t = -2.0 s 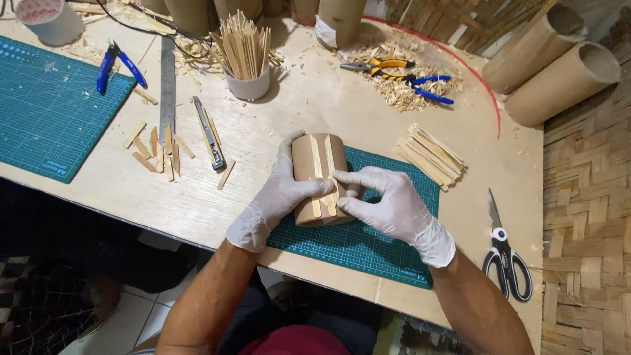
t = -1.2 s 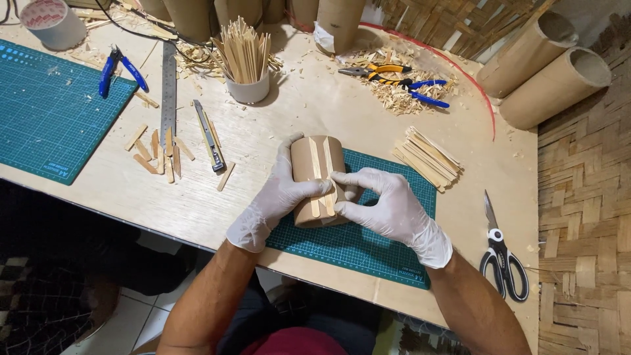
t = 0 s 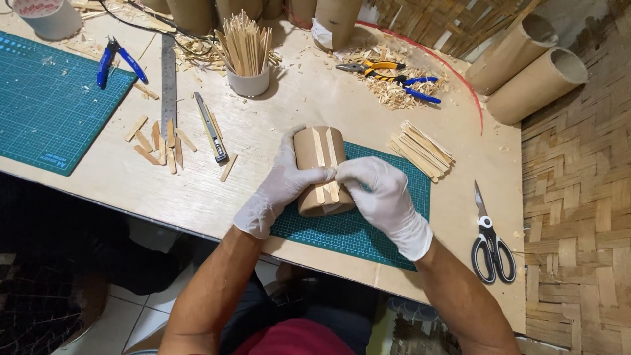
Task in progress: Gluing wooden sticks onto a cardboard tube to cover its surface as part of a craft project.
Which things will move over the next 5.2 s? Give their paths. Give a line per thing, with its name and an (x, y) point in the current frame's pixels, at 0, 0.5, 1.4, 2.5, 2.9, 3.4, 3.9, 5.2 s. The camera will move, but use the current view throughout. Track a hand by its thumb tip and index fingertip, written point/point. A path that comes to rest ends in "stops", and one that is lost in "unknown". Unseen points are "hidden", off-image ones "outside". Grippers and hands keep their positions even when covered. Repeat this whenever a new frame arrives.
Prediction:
short angled wooden stick piece: (320, 195) (320, 195) (294, 213) (294, 213) (294, 213) (294, 213) (294, 213) (327, 254)
short angled wooden stick piece: (333, 193) (333, 187) (334, 178) (336, 182) (332, 189) (333, 190) (331, 186) (336, 191)
left hand: (342, 174)/(310, 125) (342, 175)/(306, 123) (297, 183)/(289, 156) (343, 168)/(302, 116) (342, 168)/(305, 114) (342, 170)/(306, 117) (343, 168)/(308, 116) (346, 173)/(310, 121)
right hand: (343, 175)/(331, 176) (351, 196)/(322, 187) (356, 194)/(324, 187) (357, 205)/(327, 187) (359, 209)/(334, 181) (352, 201)/(358, 166) (330, 212)/(331, 188) (331, 261)/(326, 247)

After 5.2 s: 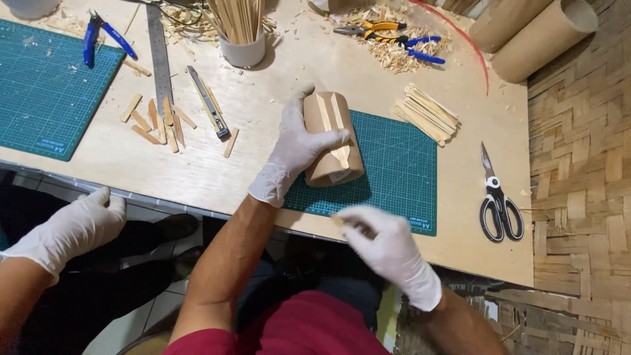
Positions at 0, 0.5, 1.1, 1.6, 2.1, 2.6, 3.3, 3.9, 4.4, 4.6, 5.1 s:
long pointed wooden stick: (337, 113) (336, 113) (347, 118) (351, 118) (348, 116) (348, 113) (351, 112) (361, 114) (368, 121) (366, 118) (361, 152)
short angled wooden stick piece: (338, 221) (363, 138) (357, 126) (360, 121) (352, 123) (348, 128) (342, 131) (345, 133) (342, 136) (340, 134) (343, 149)
left hand: (353, 138)/(311, 87) (349, 135)/(313, 85) (348, 132)/(313, 84) (340, 135)/(310, 85) (343, 139)/(311, 84) (343, 139)/(311, 85) (341, 136)/(310, 86) (338, 136)/(307, 85) (343, 137)/(307, 86) stops
right hand: (342, 228)/(336, 214) (368, 155)/(367, 130) (350, 144)/(350, 130) (352, 146)/(355, 131) (352, 141)/(349, 129) (354, 143)/(348, 126) (358, 144)/(349, 137) (349, 162)/(346, 144) (355, 160)/(346, 148) (354, 158)/(343, 147) (361, 151)/(354, 144)

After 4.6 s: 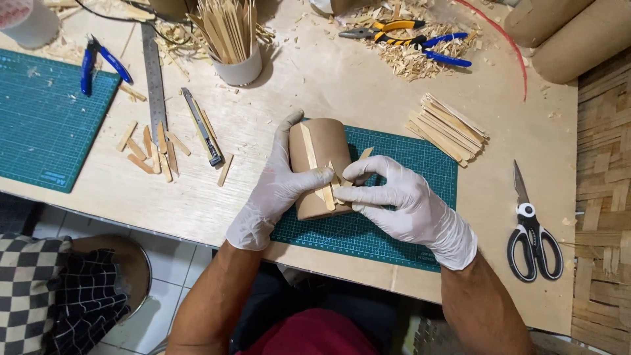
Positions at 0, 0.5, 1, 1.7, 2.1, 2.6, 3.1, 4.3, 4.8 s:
short cardboard tube: (321, 169) (326, 168) (323, 167) (325, 165) (325, 166) (323, 169) (333, 183) (338, 200) (320, 206)
long pointed wooden stick: (364, 157) (361, 192) (357, 199) hidden hidden hidden hidden hidden hidden
short angled wooden stick piece: (328, 198) (331, 199) (332, 198) (331, 185) (333, 190) (334, 189) hidden hidden hidden
left hand: (339, 178)/(302, 113) (339, 175)/(305, 113) (341, 174)/(305, 113) (331, 175)/(302, 110) (330, 170)/(294, 108) (336, 168)/(299, 111) (325, 155)/(317, 119) (303, 132)/(325, 116) (301, 148)/(303, 122)
right hand: (351, 202)/(336, 193) (361, 188)/(352, 183) (344, 203)/(338, 186) (339, 207)/(334, 201) (337, 208)/(334, 201) (335, 223)/(327, 209) (251, 154)/(252, 153) (152, 126)/(132, 131) (179, 124)/(168, 125)

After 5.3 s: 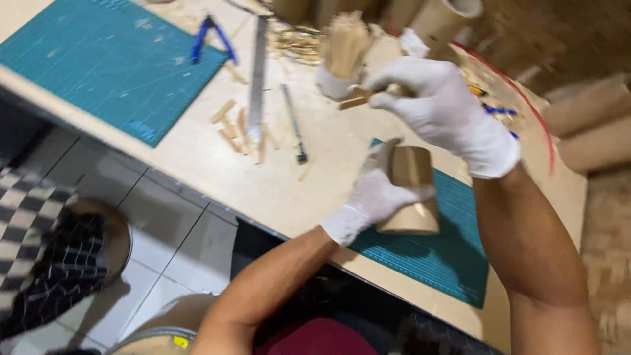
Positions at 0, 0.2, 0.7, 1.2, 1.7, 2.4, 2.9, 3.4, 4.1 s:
short cardboard tube: (410, 190) (413, 192) (426, 194) stops
long pointed wooden stick: (411, 168) (418, 169) (427, 172) (421, 170) stops
short tan wooden stick piece: (354, 102) (450, 153) (440, 192) (435, 191) (438, 185) (428, 203) (434, 204) (430, 203) (424, 201)
short pointed wooden stick piece: (363, 92) hidden hidden hidden (441, 202) (460, 200) (457, 209) (447, 202) (436, 192)
left hand: (432, 191)/(401, 137) (437, 193)/(409, 139) (449, 198)/(420, 139) (441, 197)/(417, 139) stops
right hand: (369, 101)/(368, 94) (467, 141)/(458, 143) (445, 186)/(442, 183) (436, 180)/(440, 170) (434, 190)/(438, 166) (453, 199)/(455, 199) (459, 227)/(448, 211) (452, 230)/(440, 210) (441, 199)/(437, 194)

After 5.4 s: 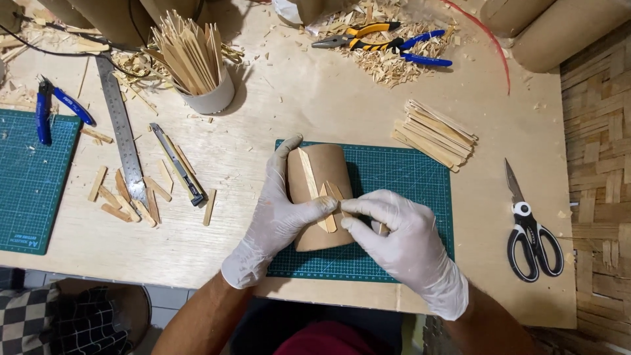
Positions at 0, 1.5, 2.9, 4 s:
long pointed wooden stick: (309, 175) (306, 176) (308, 187) (308, 191)
short pointed wooden stick piece: (335, 193) (329, 203) (329, 209) (331, 213)
left hand: (338, 203)/(294, 135) (328, 200)/(293, 138) (332, 219)/(285, 144) (335, 224)/(281, 146)
right hand: (348, 217)/(340, 204) (333, 227)/(336, 219) (337, 247)/(329, 235) (339, 248)/(331, 242)

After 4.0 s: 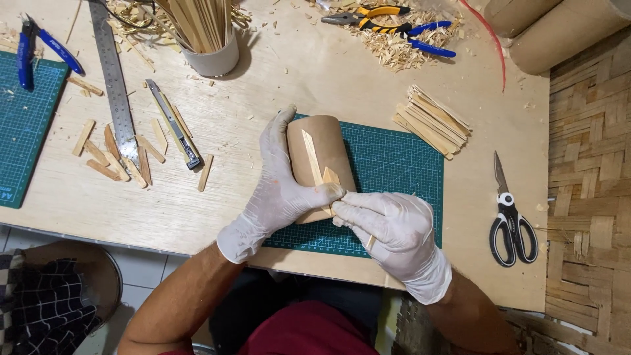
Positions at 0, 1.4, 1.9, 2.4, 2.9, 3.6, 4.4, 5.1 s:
short cardboard tube: (319, 168) (318, 170) (318, 169) (316, 172) stops
short pointed wooden stick piece: (335, 179) (335, 179) (333, 178) (334, 191) stops
left hand: (338, 191)/(288, 110) (339, 185)/(275, 111) (339, 183)/(275, 111) (331, 176)/(273, 119) (322, 195)/(306, 151) (326, 197)/(287, 140) (330, 199)/(279, 109) (330, 199)/(291, 108)
right hand: (342, 213)/(334, 207) (340, 211)/(336, 213) (339, 221)/(329, 216) (332, 223)/(328, 214) (334, 220)/(325, 219) (336, 218)/(330, 221) (338, 221)/(327, 220) (331, 227)/(323, 220)

